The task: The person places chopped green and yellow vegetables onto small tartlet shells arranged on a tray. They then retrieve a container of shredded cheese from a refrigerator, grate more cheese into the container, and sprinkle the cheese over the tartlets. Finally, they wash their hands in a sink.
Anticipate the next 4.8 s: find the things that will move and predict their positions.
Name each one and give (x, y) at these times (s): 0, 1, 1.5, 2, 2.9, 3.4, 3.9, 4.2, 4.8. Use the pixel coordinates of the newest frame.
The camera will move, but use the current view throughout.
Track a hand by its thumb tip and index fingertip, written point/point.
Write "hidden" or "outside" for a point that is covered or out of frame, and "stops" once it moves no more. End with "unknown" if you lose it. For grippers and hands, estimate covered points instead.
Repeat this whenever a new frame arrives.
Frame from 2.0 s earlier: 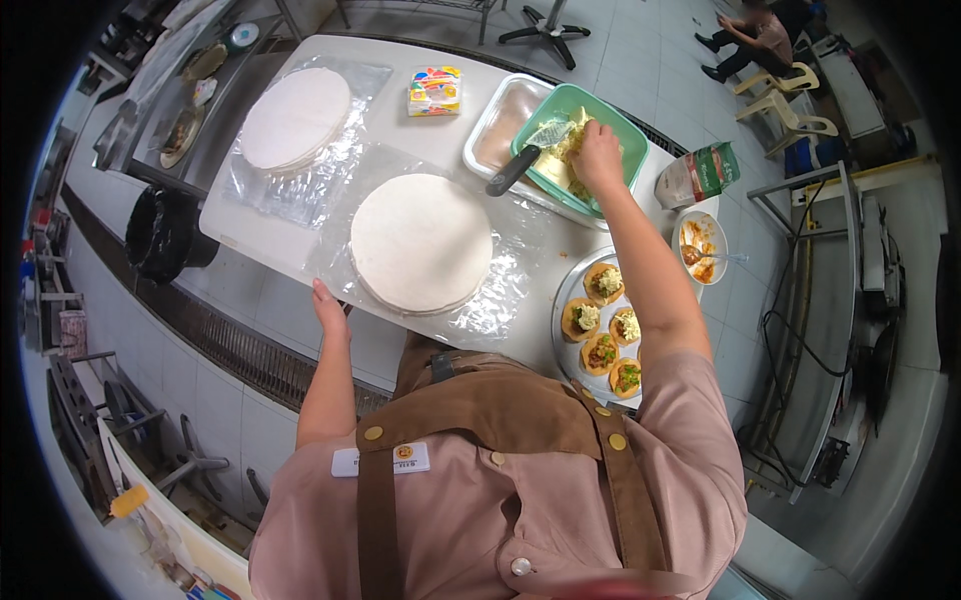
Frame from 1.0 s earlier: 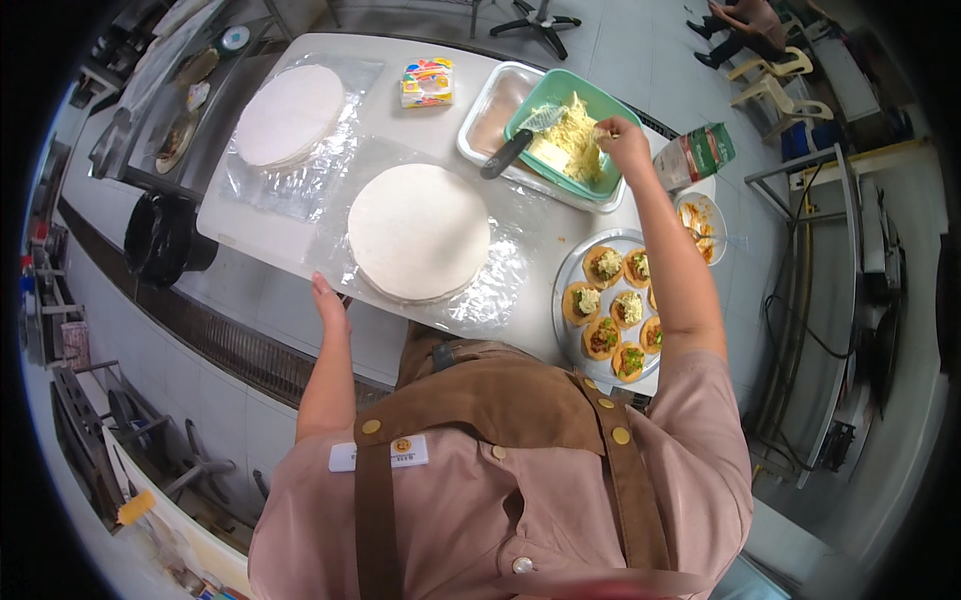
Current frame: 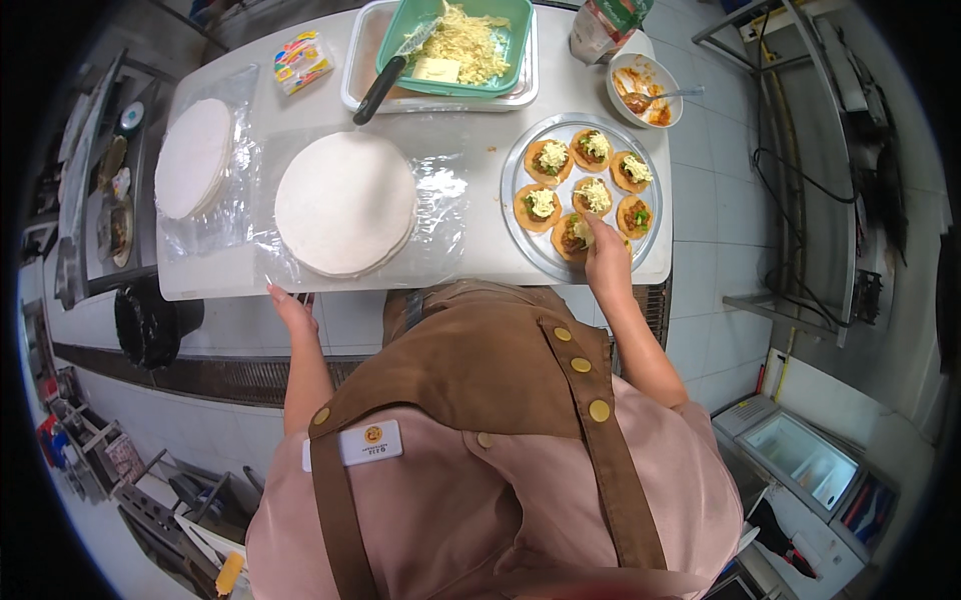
right hand: (597, 245)/(588, 221) (489, 45)/(490, 27) (475, 23)/(468, 15) (456, 45)/(451, 28) (487, 27)/(489, 26) (496, 28)/(482, 19) (463, 55)/(444, 53) (459, 56)/(448, 55) (514, 18)/(502, 18)

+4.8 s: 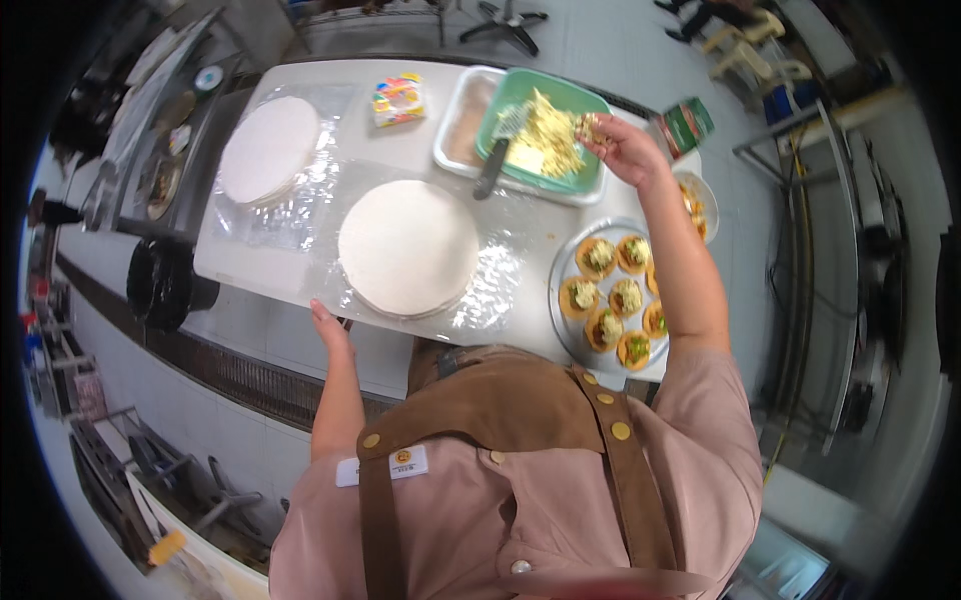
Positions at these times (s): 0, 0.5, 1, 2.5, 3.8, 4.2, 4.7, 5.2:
clump of shredded cheese: (590, 129) (684, 311) (666, 316) stops
clump of shredded cheese: hidden hidden hidden hidden (574, 131) (602, 136) (664, 343) (640, 346)
left hand: (312, 301)/(320, 299) (308, 298)/(316, 297) (307, 297)/(315, 295) (313, 302)/(320, 301) (314, 316)/(323, 316) (296, 324)/(295, 321) (316, 233)/(308, 225) (338, 235)/(328, 225)
right hand: (599, 123)/(588, 118) (681, 311)/(682, 298) (671, 325)/(672, 312) (567, 146)/(560, 137) (578, 138)/(571, 125) (611, 139)/(600, 127) (664, 345)/(668, 332) (642, 362)/(649, 345)

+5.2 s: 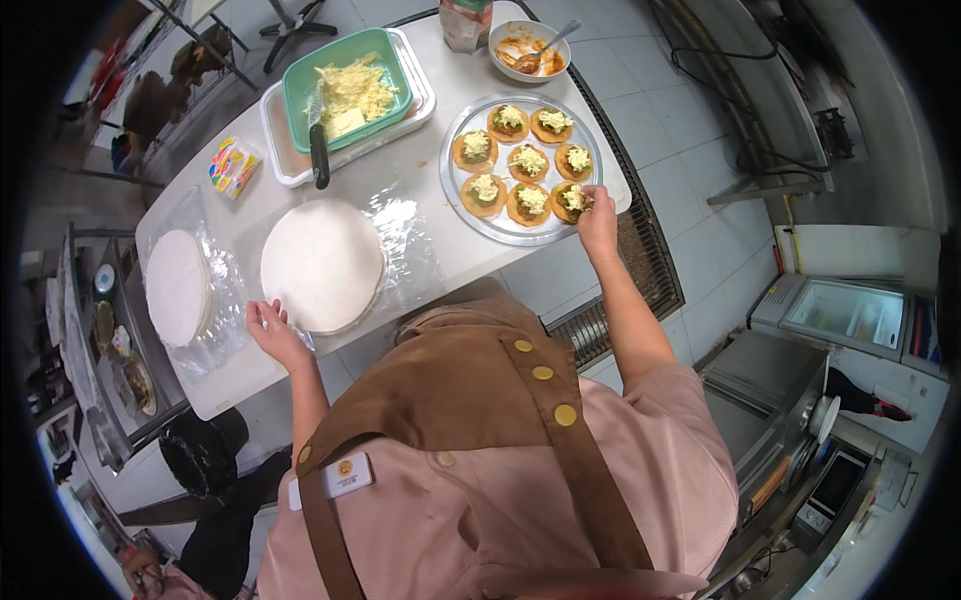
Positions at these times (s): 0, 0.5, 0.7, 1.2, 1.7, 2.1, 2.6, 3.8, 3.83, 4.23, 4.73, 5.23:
left hand: (262, 305)/(253, 303) (264, 302)/(256, 300) (262, 305)/(255, 304) (264, 323)/(254, 319) (271, 336)/(261, 332) (301, 203)/(325, 197) (400, 224)/(413, 214) (543, 456)/(546, 449) (544, 450)/(547, 442) (585, 439)/(586, 434) (564, 460)/(572, 451) (615, 501)/(617, 486)
right hand: (590, 208)/(585, 190) (582, 208)/(578, 185) (585, 197)/(587, 181) (397, 50)/(396, 43) (387, 76)/(373, 63) (421, 87)/(435, 84) (532, 245)/(532, 238) (511, 579)/(499, 571) (518, 585)/(507, 579) outside (574, 560)/(570, 558) (576, 561)/(573, 558)

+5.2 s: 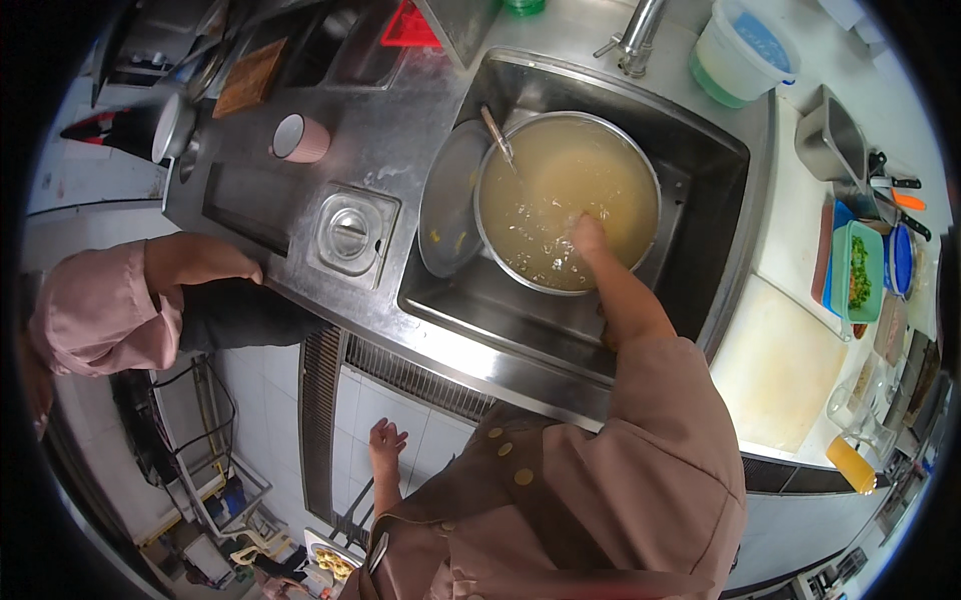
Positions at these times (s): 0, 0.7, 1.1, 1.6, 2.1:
left hand: (392, 429)/(386, 422) (414, 455)/(410, 453) (412, 438)/(402, 435) (410, 432)/(401, 429) (408, 415)/(397, 409)

